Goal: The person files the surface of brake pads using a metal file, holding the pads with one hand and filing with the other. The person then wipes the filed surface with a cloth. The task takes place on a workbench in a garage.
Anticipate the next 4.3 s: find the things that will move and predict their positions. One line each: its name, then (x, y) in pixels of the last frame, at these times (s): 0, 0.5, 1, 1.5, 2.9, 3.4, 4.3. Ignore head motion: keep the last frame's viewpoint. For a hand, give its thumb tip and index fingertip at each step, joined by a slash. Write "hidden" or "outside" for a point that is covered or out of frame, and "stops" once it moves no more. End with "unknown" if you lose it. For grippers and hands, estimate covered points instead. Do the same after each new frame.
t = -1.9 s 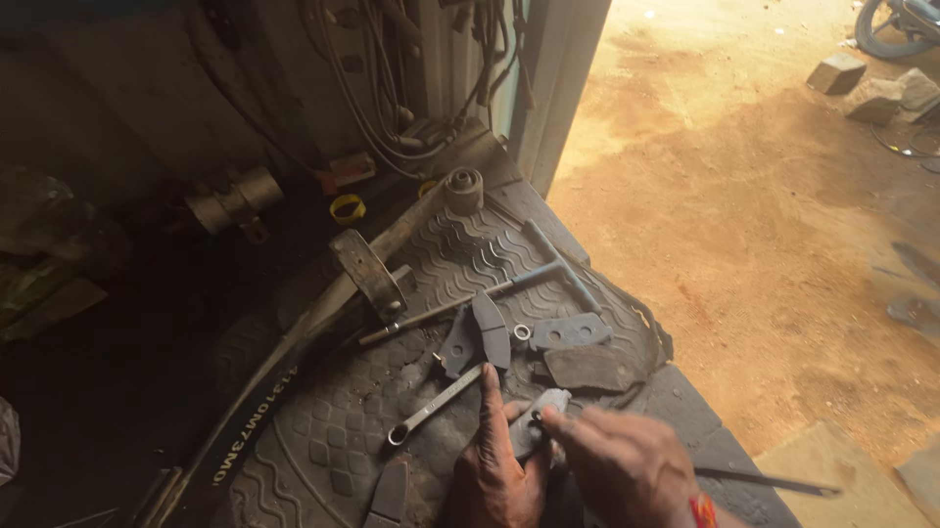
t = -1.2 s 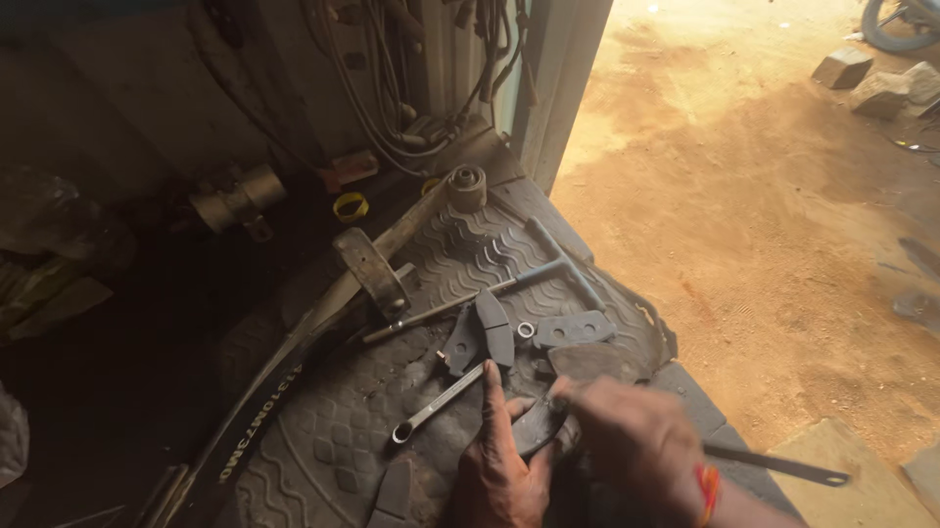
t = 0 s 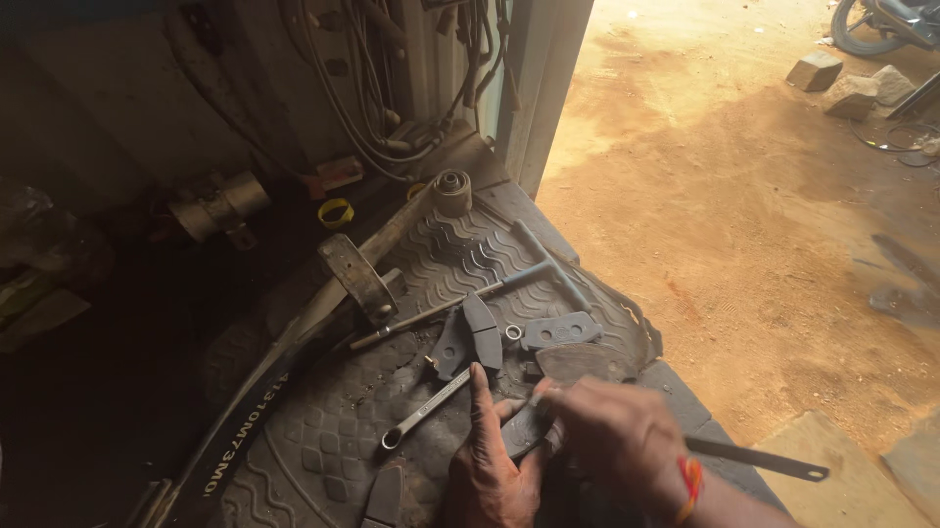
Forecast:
small grey brake pad: (524, 425) (524, 418) (535, 419) (549, 431) (516, 422) (526, 431) (508, 407)
long thin flat metal file: (698, 446) (703, 478) (589, 394) (560, 402) (551, 389) (703, 469) (715, 504)
left hand: (551, 444)/(471, 367) (547, 446)/(483, 363) (536, 450)/(508, 402) (505, 422)/(519, 406) (522, 462)/(511, 428) (532, 473)/(522, 431) (505, 457)/(502, 426)
right hand: (565, 422)/(545, 393) (561, 430)/(541, 409) (609, 419)/(600, 382) (582, 427)/(562, 390) (583, 409)/(555, 381) (567, 428)/(540, 403) (554, 470)/(538, 458)

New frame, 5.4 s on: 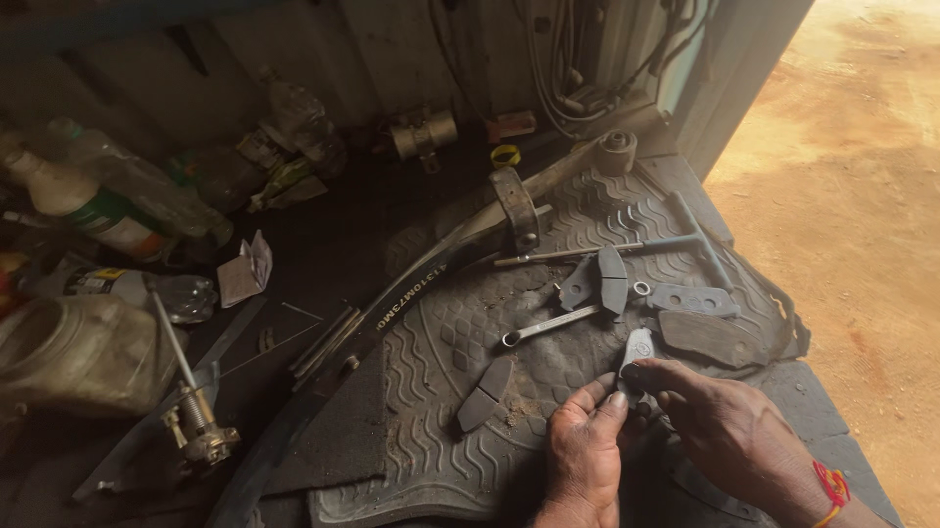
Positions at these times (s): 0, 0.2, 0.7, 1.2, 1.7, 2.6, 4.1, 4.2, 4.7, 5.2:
long thin flat metal file: (629, 384) (625, 388) (637, 380) (638, 372) (639, 372) (636, 373) (863, 499) (851, 490) (843, 478) (821, 468)
left hand: (618, 396)/(622, 378) (619, 398)/(622, 379) (623, 413)/(620, 384) (631, 420)/(623, 391) (636, 415)/(629, 395) (619, 404)/(637, 382) (625, 414)/(635, 391) (622, 411)/(635, 391) stops
right hand: (661, 406)/(634, 362) (657, 406)/(633, 365) (662, 403)/(636, 349) (654, 392)/(633, 343) (657, 391)/(635, 351) (666, 399)/(638, 357) (671, 410)/(641, 363) (673, 420)/(635, 370) (660, 412)/(622, 368) (643, 409)/(606, 363)

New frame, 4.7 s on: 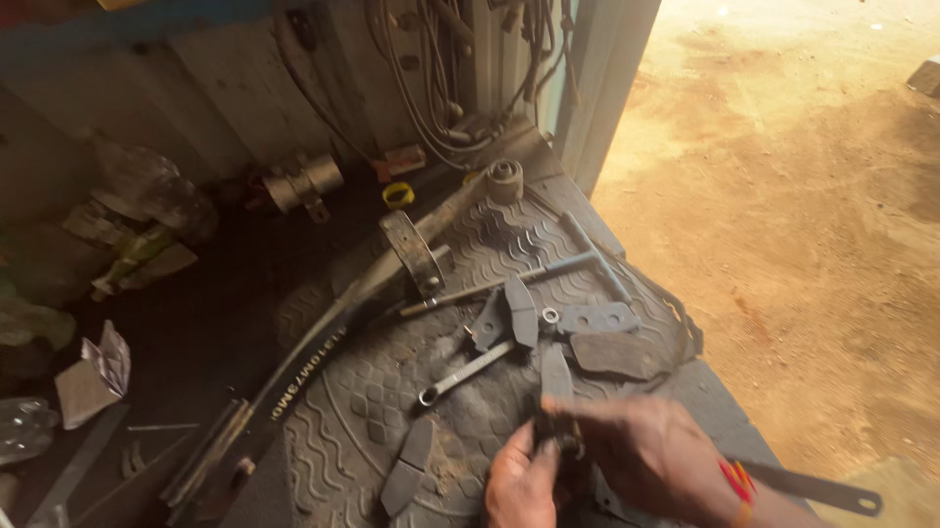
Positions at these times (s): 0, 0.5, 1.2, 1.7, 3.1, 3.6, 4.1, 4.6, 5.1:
small grey brake pad: (555, 386) (556, 390) (551, 393) (552, 392) (557, 393) (559, 393) (566, 407) (560, 414) (544, 423)
long thin flat metal file: (754, 471) (733, 470) (721, 440) (721, 420) (555, 408) (553, 408) (569, 410) (590, 392) (555, 401)
left hand: (551, 438)/(562, 414) (552, 433)/(558, 407) (553, 442)/(553, 409) (557, 441)/(559, 414) (555, 431)/(562, 407) (569, 434)/(545, 395) (577, 443)/(552, 407) (576, 445)/(540, 409) (555, 460)/(526, 411)
right hand: (587, 435)/(544, 399) (569, 440)/(525, 401) (579, 405)/(557, 382) (594, 415)/(563, 378) (590, 431)/(554, 379) (579, 423)/(552, 381) (590, 428)/(564, 393) (596, 392)/(575, 366) (577, 413)/(544, 377)

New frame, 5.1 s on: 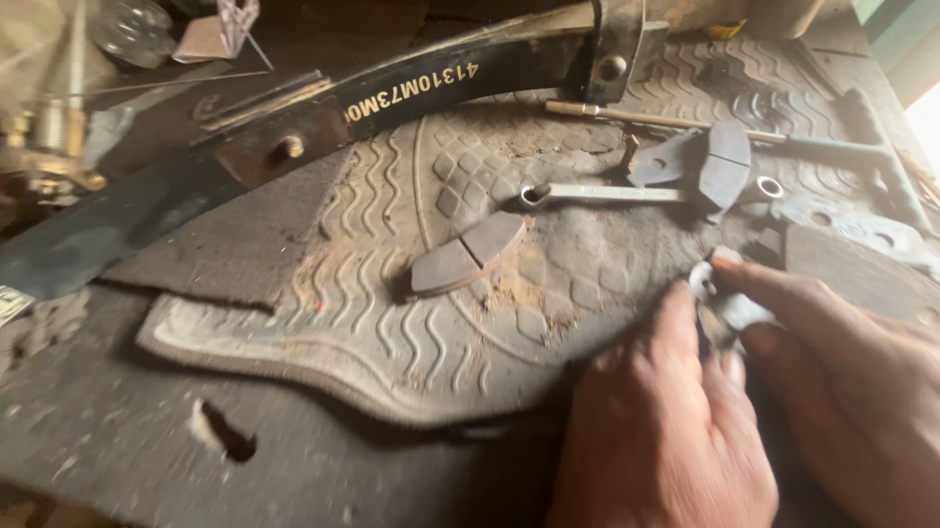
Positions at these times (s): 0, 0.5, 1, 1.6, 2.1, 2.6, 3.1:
small grey brake pad: (723, 305) (718, 281) (695, 332) (672, 340) (673, 332) (674, 327) (660, 338)
long thin flat metal file: (734, 307) (726, 254) (706, 282) outside outside outside outside
left hand: (722, 356)/(692, 288) (718, 300)/(700, 279) (716, 364)/(669, 324) (669, 365)/(638, 337) (667, 369)/(632, 338) (659, 368)/(629, 336) (670, 366)/(631, 337)
right hand: (761, 340)/(736, 262) (739, 284)/(727, 232) (749, 317)/(730, 271) (746, 360)/(729, 339) (729, 388)/(707, 367) (723, 387)/(691, 360) (720, 385)/(682, 343)

